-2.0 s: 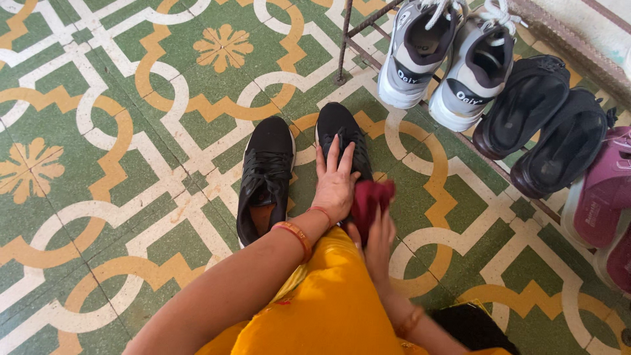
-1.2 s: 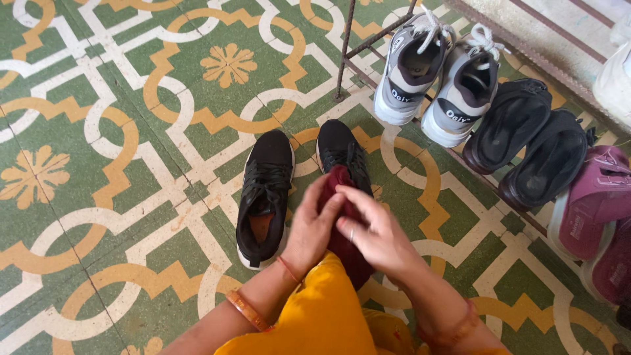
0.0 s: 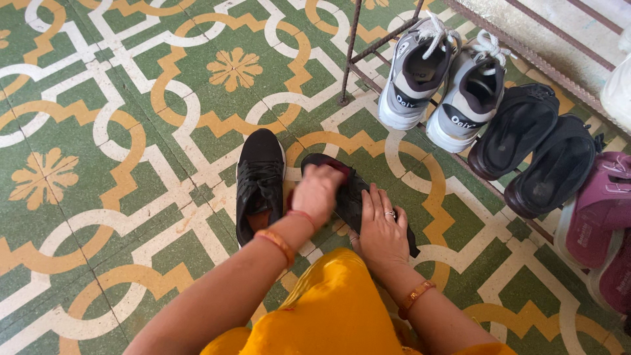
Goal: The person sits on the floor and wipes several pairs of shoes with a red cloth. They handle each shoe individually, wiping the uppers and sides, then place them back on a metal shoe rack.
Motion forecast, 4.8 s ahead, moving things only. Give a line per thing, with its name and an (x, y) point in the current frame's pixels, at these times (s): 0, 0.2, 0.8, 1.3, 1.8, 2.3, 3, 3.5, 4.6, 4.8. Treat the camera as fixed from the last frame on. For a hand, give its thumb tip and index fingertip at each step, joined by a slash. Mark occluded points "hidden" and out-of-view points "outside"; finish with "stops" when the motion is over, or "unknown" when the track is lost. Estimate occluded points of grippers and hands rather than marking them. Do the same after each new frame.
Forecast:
dark red cloth: (333, 170) (330, 193) (317, 154) (312, 184) (319, 221) (381, 228) (259, 249) (328, 255) (345, 218) (331, 179)
black sneaker with white sole: (357, 200) (355, 199) (351, 196) (350, 203) (351, 227) (513, 92) (624, 27) stops
black sneaker with white sole: (260, 187) (260, 187) (260, 187) (260, 187) (260, 187) (260, 187) (254, 189) (346, 210) (358, 191) (358, 194)
left hand: (327, 190)/(336, 181) (329, 189)/(340, 179) (313, 169)/(317, 146) (325, 221)/(309, 185) (318, 230)/(304, 201) (362, 211)/(356, 166) (263, 206)/(216, 173) (331, 250)/(326, 221) (358, 249)/(350, 218) (330, 177)/(326, 160)
right hand: (351, 233)/(366, 190) (353, 235)/(367, 191) (353, 233)/(369, 193) (357, 229)/(367, 193) (378, 280)/(384, 265) (492, 205)/(548, 168) (420, 149)/(462, 96) (331, 221)/(358, 192) (360, 222)/(371, 193) (360, 223)/(370, 196)

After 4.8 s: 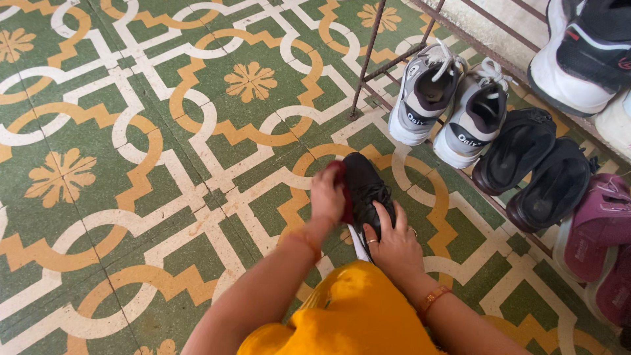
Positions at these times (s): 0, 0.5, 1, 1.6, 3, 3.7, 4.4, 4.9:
dark red cloth: (340, 187) (340, 204) (350, 162) (347, 163) (407, 209) (387, 197) (380, 191) (412, 219)
left hand: (339, 185)/(336, 169) (341, 194)/(336, 178) (362, 179)/(375, 169) (369, 183)/(381, 179) (396, 222)/(394, 196) (368, 231)/(365, 199) (362, 233)/(362, 201) (376, 231)/(378, 201)
right hand: (368, 228)/(378, 203) (369, 227)/(382, 201) (369, 229)/(382, 204) (369, 226)/(382, 200) (409, 229)/(427, 206) (392, 191)/(405, 178) (392, 200)/(397, 182) (408, 239)/(410, 238)

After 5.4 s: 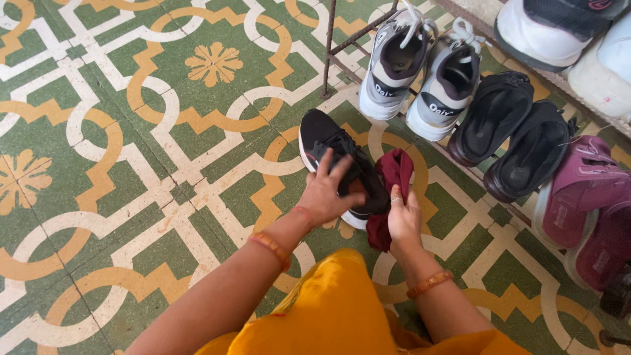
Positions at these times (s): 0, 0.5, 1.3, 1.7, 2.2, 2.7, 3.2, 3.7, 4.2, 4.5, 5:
dark red cloth: (391, 192) (381, 209) (323, 229) (273, 226) (275, 234) (285, 234) (281, 243) (271, 226) (408, 112) (494, 200) (470, 253)
black sneaker with white sole: (343, 163) (341, 160) (332, 167) (336, 163) (347, 165) (345, 172) (339, 178) (332, 184) (472, 214) outside outside
left hand: (359, 203)/(354, 161) (343, 209)/(356, 196) (313, 202)/(319, 198) (348, 223)/(352, 211) (317, 227)/(314, 204) (334, 211)/(330, 191) (338, 226)/(335, 206) (318, 202)/(311, 190) (392, 138)/(393, 108) outside outside
right hand: (396, 189)/(398, 189) (351, 219)/(371, 203) (360, 247)/(366, 240) (355, 232)/(354, 182) (336, 222)/(337, 199) (361, 221)/(355, 204) (351, 234)/(361, 207) (325, 252)/(332, 233) (518, 316)/(501, 268) outside outside

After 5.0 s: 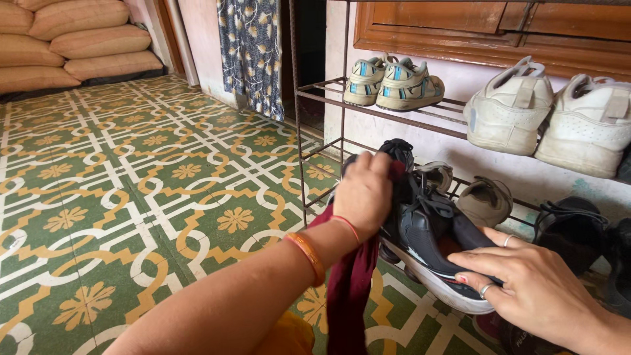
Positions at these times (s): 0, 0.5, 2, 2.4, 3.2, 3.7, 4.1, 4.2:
dark red cloth: (352, 261) (353, 250) (353, 264) (351, 259) (349, 263) (351, 261) (361, 252) (365, 261)
black sneaker with white sole: (434, 235) (431, 234) (432, 246) (425, 239) (414, 239) (419, 234) (436, 230) (440, 230)
left hand: (376, 173)/(377, 157) (369, 174)/(369, 165) (379, 189)/(381, 177) (370, 184)/(374, 174) (367, 185)/(368, 171) (373, 182)/(372, 171) (379, 180)/(370, 168) (388, 184)/(379, 169)
right hand: (468, 280)/(454, 256) (474, 280)/(457, 257) (471, 289)/(454, 266) (469, 283)/(455, 261) (466, 282)/(453, 262) (473, 275)/(462, 258) (478, 269)/(469, 247) (476, 266)/(466, 243)

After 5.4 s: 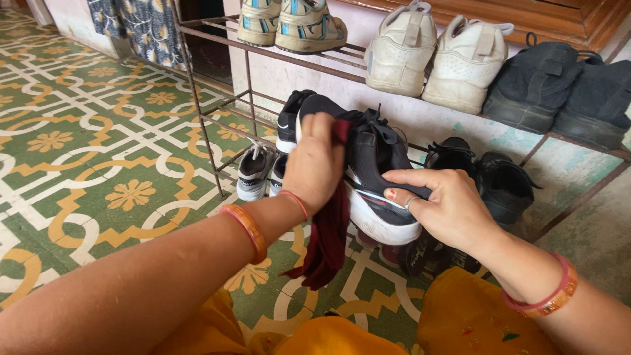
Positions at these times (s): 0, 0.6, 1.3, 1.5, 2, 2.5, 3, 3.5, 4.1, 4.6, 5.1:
dark red cloth: (328, 222) (326, 232) (299, 240) (305, 251) (324, 226) (291, 239) (295, 204) (286, 243) (298, 239) (284, 229) (266, 153)
black sneaker with white sole: (370, 168) (367, 180) (352, 209) (360, 212) (376, 186) (381, 195) (362, 193) (355, 217) (369, 208) (344, 227) (266, 246)
left hand: (345, 151)/(339, 129) (336, 157)/(337, 133) (332, 165)/(331, 149) (352, 180)/(357, 159) (347, 151)/(343, 131) (336, 145)/(341, 128) (311, 134)/(314, 127) (333, 154)/(337, 146) (313, 157)/(309, 150) (277, 175)/(267, 162) (263, 125)/(262, 111)
right hand: (394, 196)/(392, 181) (383, 204)/(375, 183) (370, 194)/(379, 185) (364, 228)/(377, 157) (406, 182)/(377, 135) (401, 178)/(375, 131) (394, 187)/(360, 156) (374, 197)/(344, 181) (398, 185)/(373, 154) (367, 203)/(338, 173) (292, 244)/(280, 238)

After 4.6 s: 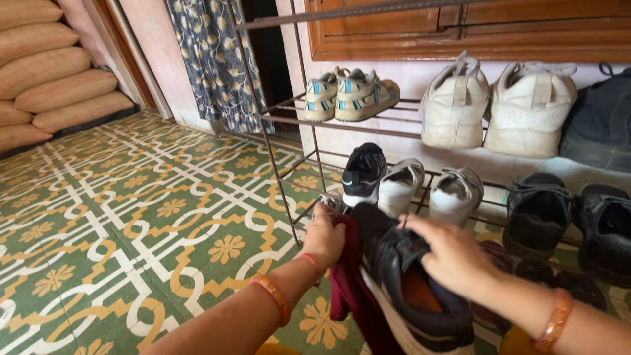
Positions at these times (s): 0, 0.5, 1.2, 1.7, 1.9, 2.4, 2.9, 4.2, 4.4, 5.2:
dark red cloth: (350, 276) (327, 205) (355, 189) (322, 195) (310, 193) (293, 194) (275, 135) (288, 172) (285, 196) (298, 214)
black sneaker with white sole: (409, 276) (334, 292) hidden hidden hidden hidden hidden hidden hidden hidden
left hand: (339, 223)/(329, 212) (323, 180)/(321, 168) (348, 148)/(353, 132) (311, 142)/(304, 129) (284, 133)/(287, 117) (262, 124)/(263, 110) (259, 131)/(261, 122) (276, 147)/(274, 141) (276, 176)/(280, 171) (294, 197)/(284, 188)
right hand: (432, 250)/(398, 221) (360, 290)/(347, 283) (360, 201)/(353, 201) (334, 123)/(339, 89) (335, 126)/(341, 90) (337, 129)/(342, 95) (338, 128)/(343, 95) (327, 202)/(317, 172) (319, 204)/(330, 174) (322, 197)/(329, 172)

